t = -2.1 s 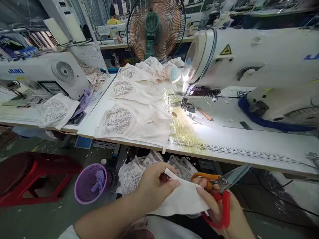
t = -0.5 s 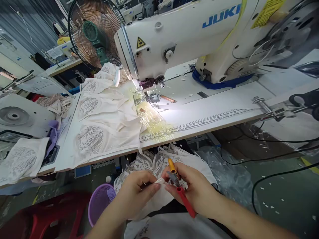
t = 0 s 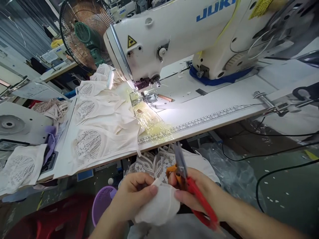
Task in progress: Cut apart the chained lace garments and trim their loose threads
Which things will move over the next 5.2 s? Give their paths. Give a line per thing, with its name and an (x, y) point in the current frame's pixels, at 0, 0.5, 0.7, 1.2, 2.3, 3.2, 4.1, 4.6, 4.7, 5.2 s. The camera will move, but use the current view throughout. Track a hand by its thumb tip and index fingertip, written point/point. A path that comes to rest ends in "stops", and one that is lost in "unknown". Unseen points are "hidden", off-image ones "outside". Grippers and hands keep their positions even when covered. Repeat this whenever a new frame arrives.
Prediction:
red and orange scissors: (185, 183) (171, 174) (145, 175) (172, 175) (198, 157) (210, 180) (191, 160) (196, 147) (196, 145) (169, 155)
white lace bra: (159, 204) (150, 200) (132, 199) (153, 190) (168, 180) (170, 184) (171, 190) (167, 180) (166, 180) (128, 193)
left hand: (158, 185)/(157, 192) (144, 183)/(148, 191) (118, 190)/(122, 197) (140, 180)/(142, 181) (163, 159)/(164, 163) (173, 162)/(172, 166) (177, 173)/(168, 164) (157, 170)/(153, 162) (154, 168)/(149, 157) (102, 179)/(102, 160)
right hand: (172, 193)/(174, 188) (156, 192)/(164, 182) (129, 203)/(139, 189) (157, 189)/(168, 186) (175, 161)/(182, 161) (220, 195)/(223, 201) (173, 168)/(181, 166) (178, 153)/(183, 152) (177, 153)/(182, 153) (153, 157)/(162, 159)

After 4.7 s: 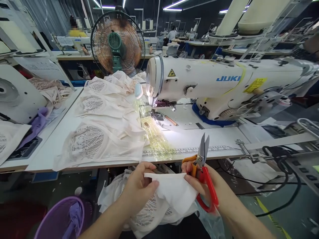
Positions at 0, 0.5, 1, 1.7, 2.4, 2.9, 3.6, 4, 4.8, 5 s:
red and orange scissors: (202, 169) (180, 172) (147, 133) (206, 183) (210, 195) (196, 193) (178, 192) (168, 187) (173, 213) (172, 215)
white lace bra: (164, 198) (121, 206) (22, 122) (45, 138) stops
white lace bra: (97, 143) (97, 143) (97, 143) (120, 161) (133, 207) (148, 213) (139, 233) (137, 233) (148, 219) (136, 238)
left hand: (160, 182)/(155, 170) (107, 181)/(108, 161) (5, 89)/(5, 70) (92, 137)/(86, 129) unknown
right hand: (183, 173)/(187, 173) (164, 171)/(172, 175) (143, 138)/(148, 138) (187, 186)/(191, 188) (188, 193)/(196, 197) unknown

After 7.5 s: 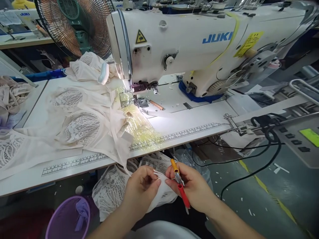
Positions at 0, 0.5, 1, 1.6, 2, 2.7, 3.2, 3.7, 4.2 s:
red and orange scissors: (179, 183) (177, 184) (194, 187) (196, 195) (196, 201) (187, 201) (194, 199) (190, 210) (190, 210)
white lace bra: (160, 191) (159, 193) (161, 192) (162, 199) (163, 201) (161, 205) (159, 207) (162, 210) (161, 210)
left hand: (159, 181)/(156, 181) (158, 179)/(158, 185) (153, 177)/(150, 183) (152, 183)/(151, 190) (150, 192)/(153, 181) (168, 192)/(164, 201) (165, 190)/(162, 195) (168, 193)/(162, 203) (167, 193)/(161, 203)
right hand: (165, 180)/(172, 181) (167, 185)/(173, 184) (177, 186)/(185, 186) (180, 194)/(191, 199) (181, 199)/(190, 202) (174, 209)/(179, 198) (189, 216)/(183, 205) (190, 237)/(202, 222) (183, 223)/(200, 221)

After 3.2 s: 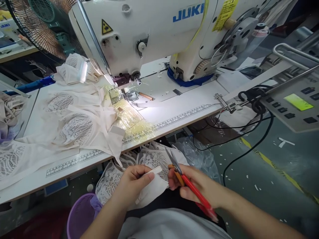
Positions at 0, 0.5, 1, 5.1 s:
red and orange scissors: (183, 178) (182, 189) (185, 190) (190, 175)
white lace bra: (152, 189) (156, 192) (155, 192) (154, 162)
white lace bra: (84, 131) (84, 131) (84, 131) (145, 191)
left hand: (156, 174)/(156, 179) (159, 176)/(156, 186) (159, 176)/(155, 186) (130, 176)/(142, 174)
right hand: (176, 193)/(175, 185) (181, 211)/(195, 198) (178, 201)/(194, 197) (184, 195)/(175, 181)

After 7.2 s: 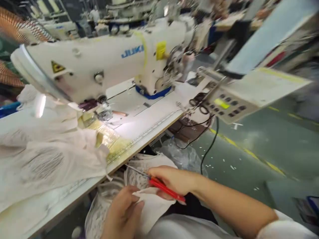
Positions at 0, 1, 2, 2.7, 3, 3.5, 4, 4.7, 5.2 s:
red and orange scissors: (156, 183) (164, 189) (157, 202) (154, 193) (163, 204) (165, 203) (162, 200) (173, 192) (144, 170)
white lace bra: (152, 206) (136, 210) (144, 216) (134, 221) (134, 222) (135, 222) (138, 218) (129, 214) outside
left hand: (139, 202)/(142, 209) (130, 197)/(127, 188) (139, 216)/(142, 213) (134, 201)/(136, 208) (135, 202)/(136, 211) (134, 199)/(134, 211) (136, 200)/(137, 209) outside/(103, 212) outside
right hand: (161, 194)/(157, 189) (151, 191)/(157, 191) (147, 208)/(156, 203) (149, 211)/(154, 199) (166, 228)/(173, 210) (163, 221)/(174, 207) (150, 209)/(159, 201) (150, 213)/(152, 204) unknown

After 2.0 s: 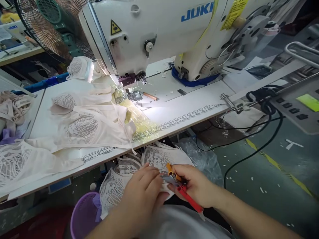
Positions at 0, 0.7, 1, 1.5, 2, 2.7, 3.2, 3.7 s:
red and orange scissors: (180, 187) (178, 177) (185, 190) (184, 190) (185, 186) (211, 183) (177, 152) (155, 133)
white lace bra: (164, 193) (154, 193) (154, 194) (154, 194) (157, 192) (150, 186) (120, 201) hidden
left hand: (161, 190)/(164, 190) (157, 177)/(156, 183) (158, 178)/(156, 185) (156, 176)/(154, 185) (157, 177)/(156, 184) (121, 198)/(124, 176) (79, 236)/(71, 227) (75, 138)/(83, 134)
right hand: (169, 187)/(178, 186) (171, 190)/(177, 182) (188, 211)/(193, 199) (179, 204)/(194, 197) (171, 189)/(181, 186) (179, 192)/(180, 186) unknown

